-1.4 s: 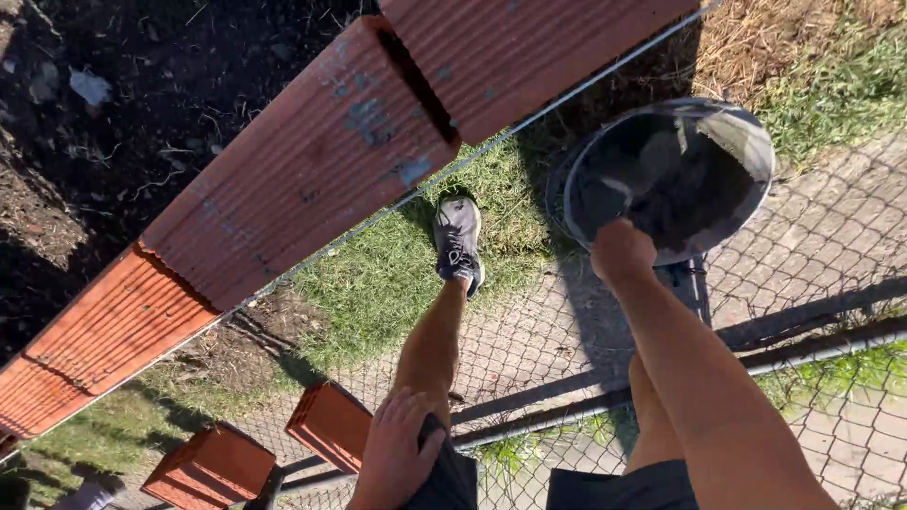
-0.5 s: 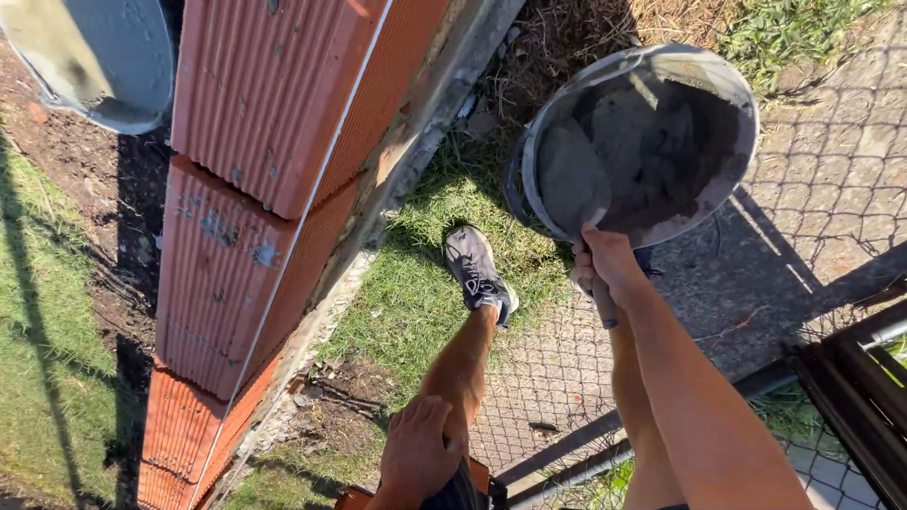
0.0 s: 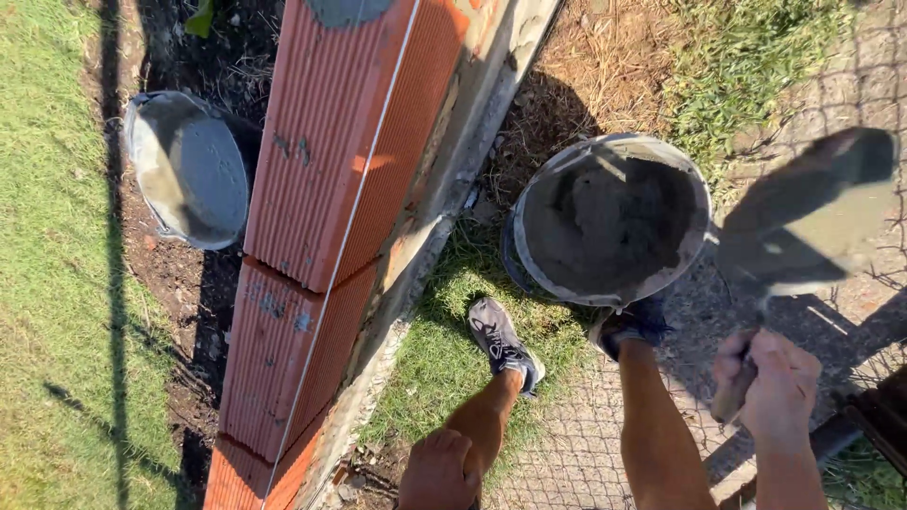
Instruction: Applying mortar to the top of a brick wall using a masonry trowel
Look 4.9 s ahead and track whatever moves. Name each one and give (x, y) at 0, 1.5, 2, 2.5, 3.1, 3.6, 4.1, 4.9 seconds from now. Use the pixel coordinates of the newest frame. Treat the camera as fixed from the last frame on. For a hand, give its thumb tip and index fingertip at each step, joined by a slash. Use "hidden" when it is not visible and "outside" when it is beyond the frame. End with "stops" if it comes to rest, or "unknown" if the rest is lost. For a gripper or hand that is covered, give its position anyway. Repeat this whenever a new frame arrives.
steel masonry trowel: (801, 227) (522, 187) (457, 85) (442, 140) (583, 268) (607, 241) (579, 271) (632, 151)
left hand: (471, 466)/(462, 460) (451, 470)/(438, 431) (425, 469)/(422, 432) (409, 459)/(408, 427) (403, 455)/(404, 421) (401, 455)/(402, 421) (397, 444)/(400, 414) (399, 439)/(394, 415)
right hand: (756, 339)/(725, 352) (533, 249)/(512, 276) (467, 173)/(457, 209) (449, 237)/(468, 250) (596, 334)/(588, 368) (597, 292)/(606, 305) (592, 327)/(610, 353) (517, 247)/(523, 240)

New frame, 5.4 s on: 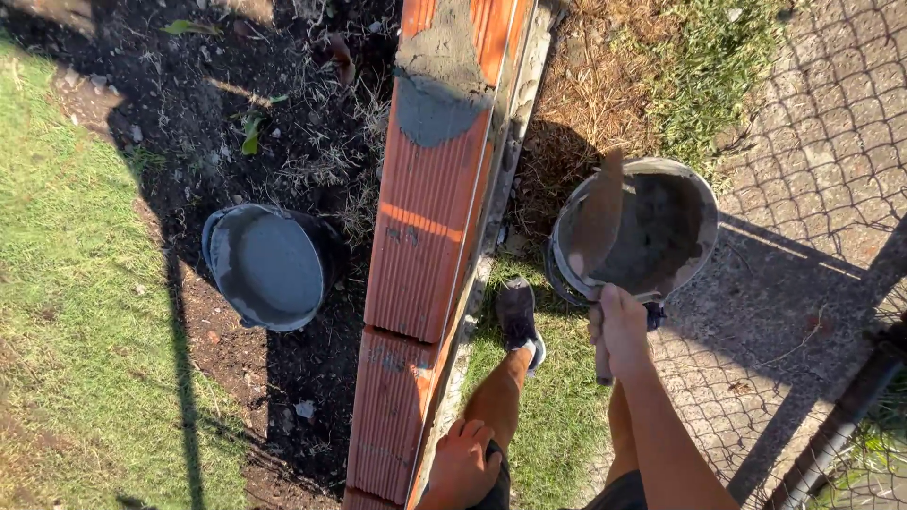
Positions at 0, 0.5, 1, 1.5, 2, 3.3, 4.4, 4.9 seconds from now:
steel masonry trowel: (597, 227) (500, 192) (495, 232) (636, 259) (538, 106) (583, 69) (460, 106) (447, 202)
left hand: (497, 457)/(488, 443) (503, 456)/(493, 444) (500, 452)/(492, 440) (498, 463)/(488, 447) (504, 458)/(493, 445) (514, 459)/(506, 443) (530, 455)/(520, 436) (521, 456)/(520, 443)
right hand: (602, 289)/(590, 305) (528, 250)/(528, 281) (531, 307)/(537, 336) (639, 306)/(635, 333) (520, 178)/(525, 201) (591, 200)/(610, 180) (492, 190)/(479, 211) (471, 276)/(459, 294)

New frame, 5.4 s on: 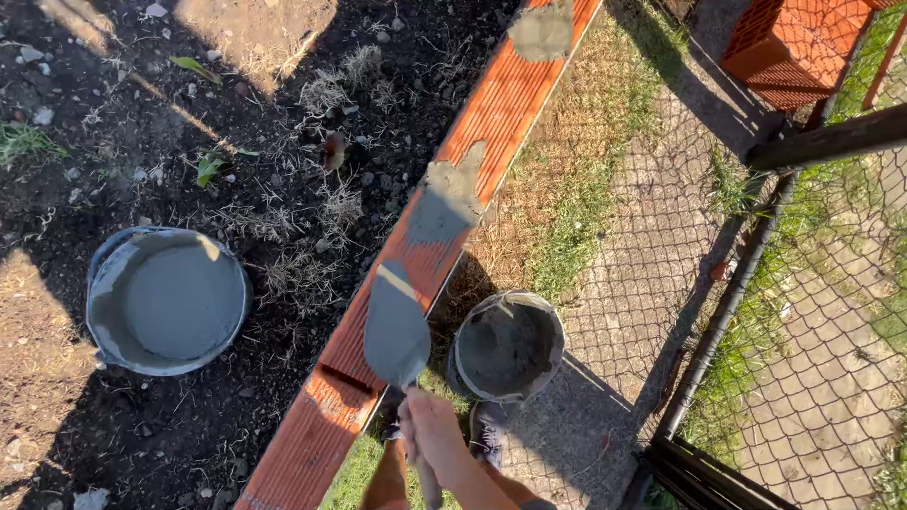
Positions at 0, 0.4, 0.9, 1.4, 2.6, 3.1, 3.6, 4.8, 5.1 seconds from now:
steel masonry trowel: (397, 333) (552, 380) (527, 376) (641, 412) (458, 416) (499, 428) hidden (393, 359) (390, 364)
mortar-crusted bucket of dark mortar: (507, 347) (507, 347) (514, 339) (516, 362) (441, 412) stops
left hand: (413, 502)/(412, 488) (453, 411)/(439, 398) (465, 376)/(461, 377) (537, 408)/(533, 416) outside outside outside outside outside
right hand: (419, 396)/(404, 417) (561, 420)/(562, 426) (562, 427)/(556, 412) (655, 476)/(651, 488) (482, 432)/(497, 427) (533, 438)/(541, 425) unknown

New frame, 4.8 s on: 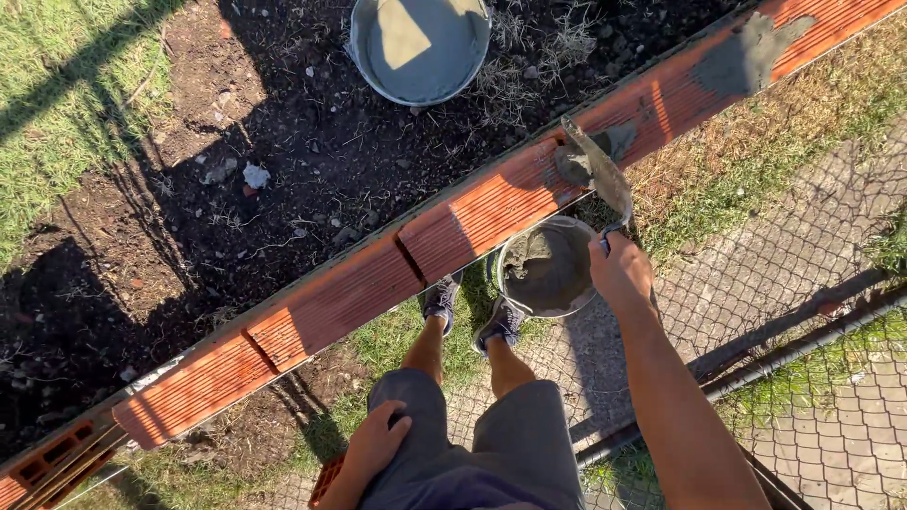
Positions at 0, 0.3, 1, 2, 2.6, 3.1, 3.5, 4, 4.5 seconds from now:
steel masonry trowel: (605, 176) (599, 179) (583, 180) (603, 178) (593, 178) (585, 188) (598, 182) (631, 177) (583, 183)
left hand: (408, 421)/(404, 406) (400, 416)/(399, 404) (395, 413)/(394, 401) (400, 412)/(400, 400) (394, 410)/(395, 399) (404, 413)/(404, 402) (414, 411)/(413, 402) (421, 409)/(420, 401) (423, 412)/(422, 402)
right hand: (594, 240)/(605, 240) (587, 243)/(601, 238) (568, 254)/(576, 247) (588, 248)/(594, 239) (580, 247)/(591, 240) (571, 256)/(580, 251) (577, 258)/(583, 247) (606, 249)/(615, 237) (575, 255)/(582, 250)

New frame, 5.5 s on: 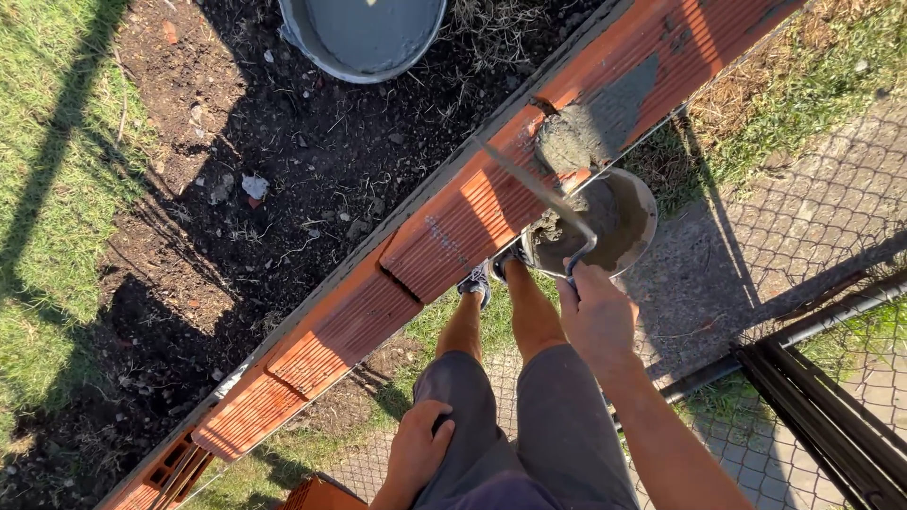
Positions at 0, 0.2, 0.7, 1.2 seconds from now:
steel masonry trowel: (546, 195) (581, 161) (585, 148) (677, 100)
right hand: (562, 279)/(571, 258) (580, 258)/(589, 242) (583, 249)/(594, 234) (640, 205)/(656, 190)

